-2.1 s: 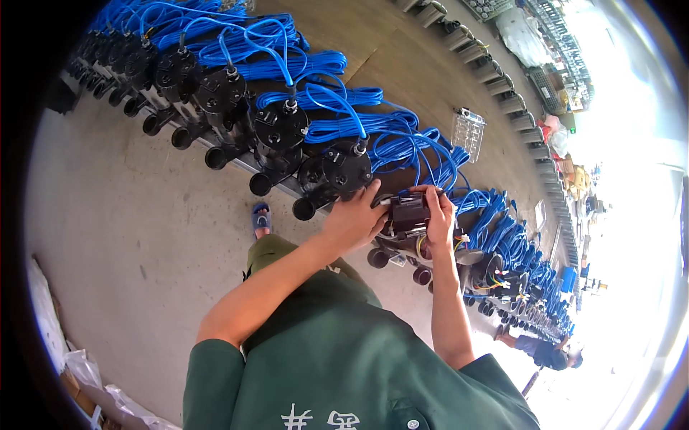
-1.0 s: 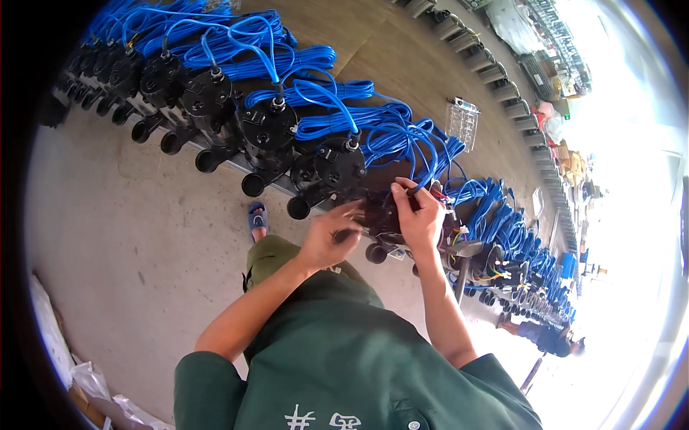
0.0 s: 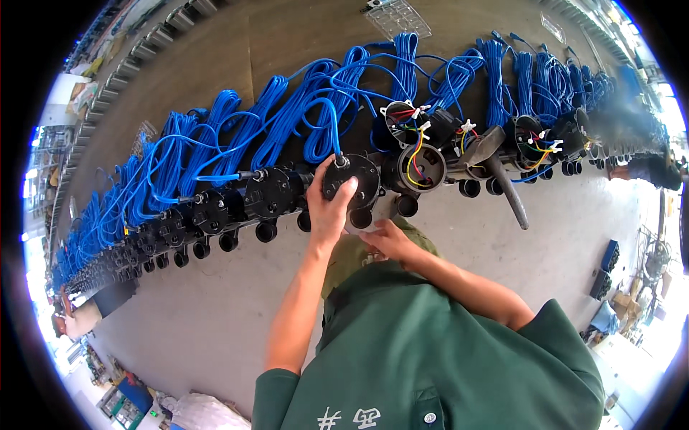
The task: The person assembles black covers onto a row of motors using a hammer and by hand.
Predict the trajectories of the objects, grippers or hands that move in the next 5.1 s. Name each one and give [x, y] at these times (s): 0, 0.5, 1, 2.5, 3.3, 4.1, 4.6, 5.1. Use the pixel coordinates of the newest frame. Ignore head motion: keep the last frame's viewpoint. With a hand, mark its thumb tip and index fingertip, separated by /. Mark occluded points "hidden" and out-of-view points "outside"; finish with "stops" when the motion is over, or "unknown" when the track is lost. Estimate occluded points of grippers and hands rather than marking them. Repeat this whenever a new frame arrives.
black round motor cover with blue cable: [352, 181] [352, 184] [355, 185] [352, 184] [354, 186] [354, 188] [358, 185] [366, 179]
steel hammer with dark handle: [494, 162] [494, 162] [494, 162] [494, 162] [427, 203] [414, 184] [456, 198] [481, 171]
left hand: [352, 179]/[344, 157] [352, 185]/[344, 159] [354, 185]/[345, 159] [352, 186]/[341, 159] [352, 187]/[342, 160] [353, 187]/[341, 157] [383, 213]/[342, 157] [384, 200]/[344, 155]
right hand: [361, 227]/[367, 228] [367, 221]/[363, 213] [371, 220]/[377, 217] [471, 224]/[477, 222] [431, 234]/[439, 244] [420, 209]/[431, 201] [412, 230]/[414, 205] [429, 204]/[438, 187]

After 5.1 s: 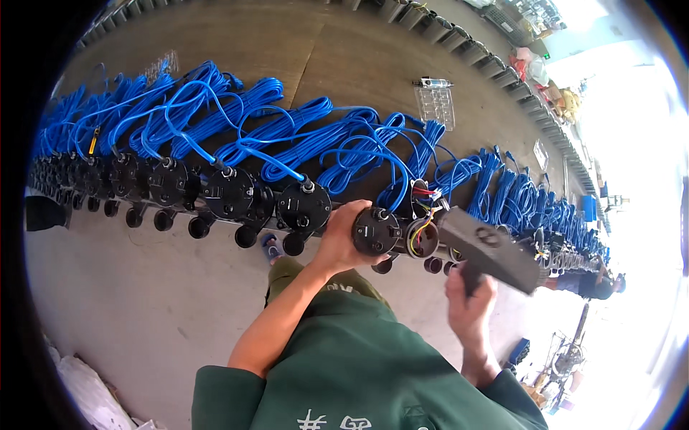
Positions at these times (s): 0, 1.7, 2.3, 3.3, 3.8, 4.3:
black round motor cover with blue cable: [376, 231] [368, 230] [368, 224] [363, 214] [373, 227] [368, 223]
steel hammer with dark handle: [484, 256] [416, 277] [404, 285] [393, 226] [430, 267] [420, 256]
left hand: [381, 254]/[368, 204] [348, 266]/[340, 245] [348, 261]/[336, 238] [360, 251]/[355, 251] [350, 261]/[344, 241] [346, 258]/[340, 241]
right hand: [439, 268]/[446, 258] [409, 296]/[412, 307] [390, 299]/[394, 308] [392, 250]/[400, 256] [413, 288]/[414, 301] [407, 273]/[407, 292]

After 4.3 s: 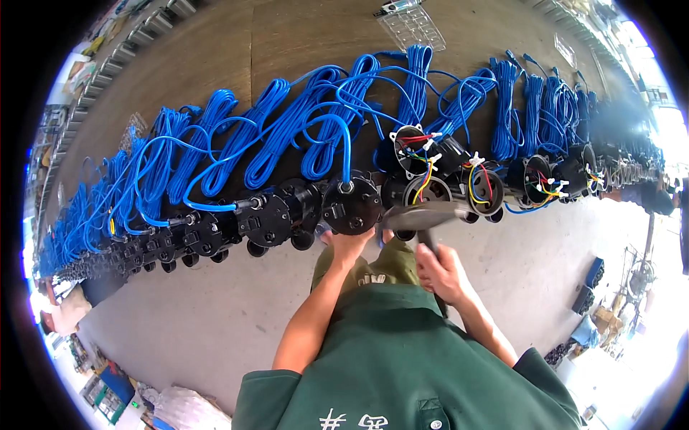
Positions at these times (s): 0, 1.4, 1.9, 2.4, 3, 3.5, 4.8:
black round motor cover with blue cable: [411, 147] [411, 147] [411, 147] [411, 147] [411, 147] [417, 153] [438, 158]
steel hammer with dark handle: [425, 227] [460, 211] [478, 232] [582, 221] [588, 182] [595, 188] [595, 188]
left hand: [371, 229]/[362, 211] [373, 230]/[359, 211] [359, 240]/[353, 243] [502, 202]/[498, 192] [387, 185]/[352, 182] [392, 148]/[395, 132] [428, 166]/[426, 127]
right hand: [420, 246]/[426, 267] [436, 241]/[443, 262] [464, 259]/[470, 265] [571, 226]/[571, 236] [586, 191]/[593, 192] [519, 174]/[502, 168] [441, 101]/[430, 122]

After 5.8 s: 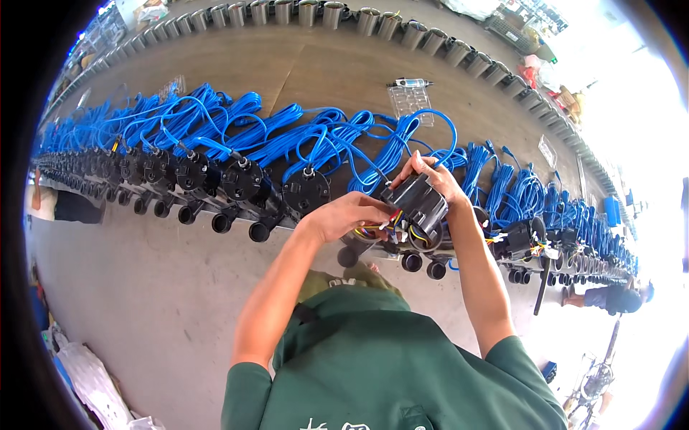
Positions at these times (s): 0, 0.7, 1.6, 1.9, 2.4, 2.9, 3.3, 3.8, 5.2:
black round motor cover with blue cable: [418, 202] [402, 212] [390, 213] [381, 220] [365, 217] [372, 219] [370, 223] stops
left hand: [385, 216]/[394, 221] [384, 230]/[379, 210] [379, 240]/[361, 200] [379, 247]/[356, 200] [367, 222]/[360, 193] [376, 225]/[369, 198] [377, 227]/[368, 198] [375, 227]/[369, 199] [368, 222]/[365, 199]
right hand: [414, 152]/[402, 180] [409, 160]/[399, 182] [402, 167]/[392, 185] [385, 180]/[382, 189] [357, 188]/[370, 195] [416, 111]/[402, 117] [335, 264]/[338, 267] [335, 248]/[335, 253] [539, 289]/[548, 296]

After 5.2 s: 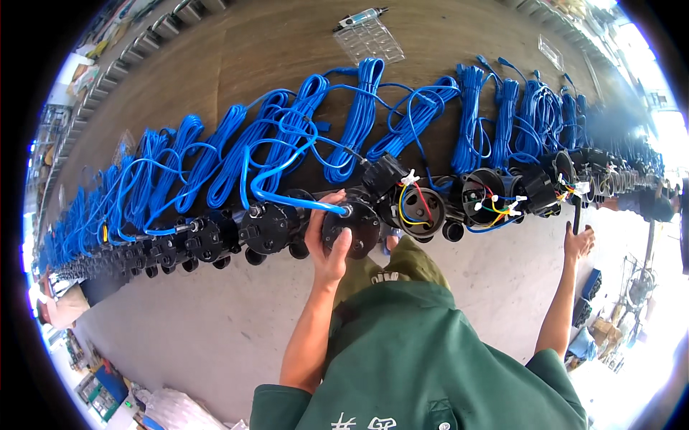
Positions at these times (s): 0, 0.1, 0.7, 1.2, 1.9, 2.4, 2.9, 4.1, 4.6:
black round motor cover with blue cable: [351, 228] [351, 226] [354, 224] [355, 221] [350, 227] [351, 228] [353, 225] [362, 220] [361, 218]
steel hammer with dark handle: [578, 201] [581, 203] [502, 270] [424, 249] [421, 239] [432, 232] [430, 243] [364, 324] [423, 316]
left hand: [347, 230]/[339, 197] [348, 229]/[341, 196] [359, 236]/[336, 195] [371, 240]/[341, 193] [372, 246]/[342, 196] [372, 248]/[342, 195] [372, 244]/[344, 196] [378, 244]/[350, 192] [376, 240]/[349, 193]
right hand: [573, 221]/[583, 228] [571, 218]/[578, 225] [482, 263]/[485, 267] [419, 262]/[427, 263] [417, 263]/[426, 270] [419, 261]/[427, 262] [416, 262]/[427, 256] [401, 283]/[405, 262] [424, 267]/[435, 258]

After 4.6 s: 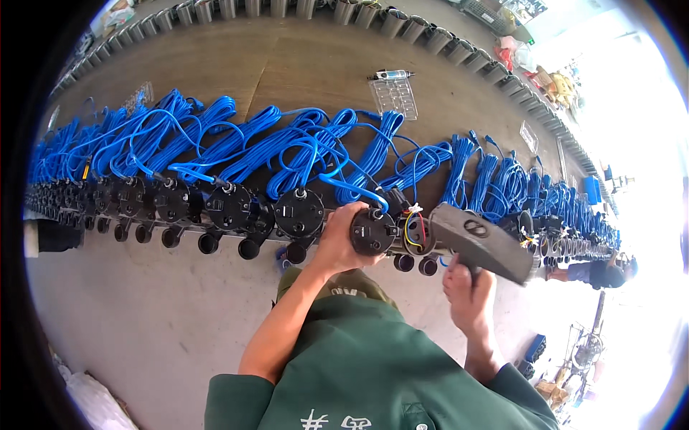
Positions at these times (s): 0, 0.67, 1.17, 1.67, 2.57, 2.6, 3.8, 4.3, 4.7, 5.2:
black round motor cover with blue cable: [372, 231] [376, 230] [385, 226] [384, 227] [359, 229] [360, 230] [359, 229] [377, 218] stops
steel hammer with dark handle: [479, 248] [394, 233] [420, 234] [431, 247] [420, 269] [420, 271] [422, 255] [423, 284] [537, 279] [529, 253]
left hand: [378, 253]/[369, 208] [376, 249]/[363, 206] [371, 254]/[359, 211] [371, 253]/[360, 213] [353, 265]/[347, 259] [353, 265]/[347, 259] [349, 271]/[344, 245] [348, 285]/[340, 286] [460, 241]/[452, 227] [466, 277]/[454, 266]
right hand: [435, 264]/[439, 262] [402, 259]/[403, 266] [416, 260]/[420, 257] [419, 265]/[420, 262] [415, 282]/[414, 301] [413, 282]/[412, 301] [409, 266]/[411, 284] [419, 300]/[422, 305] [528, 280]/[527, 287] [527, 261]/[536, 257]

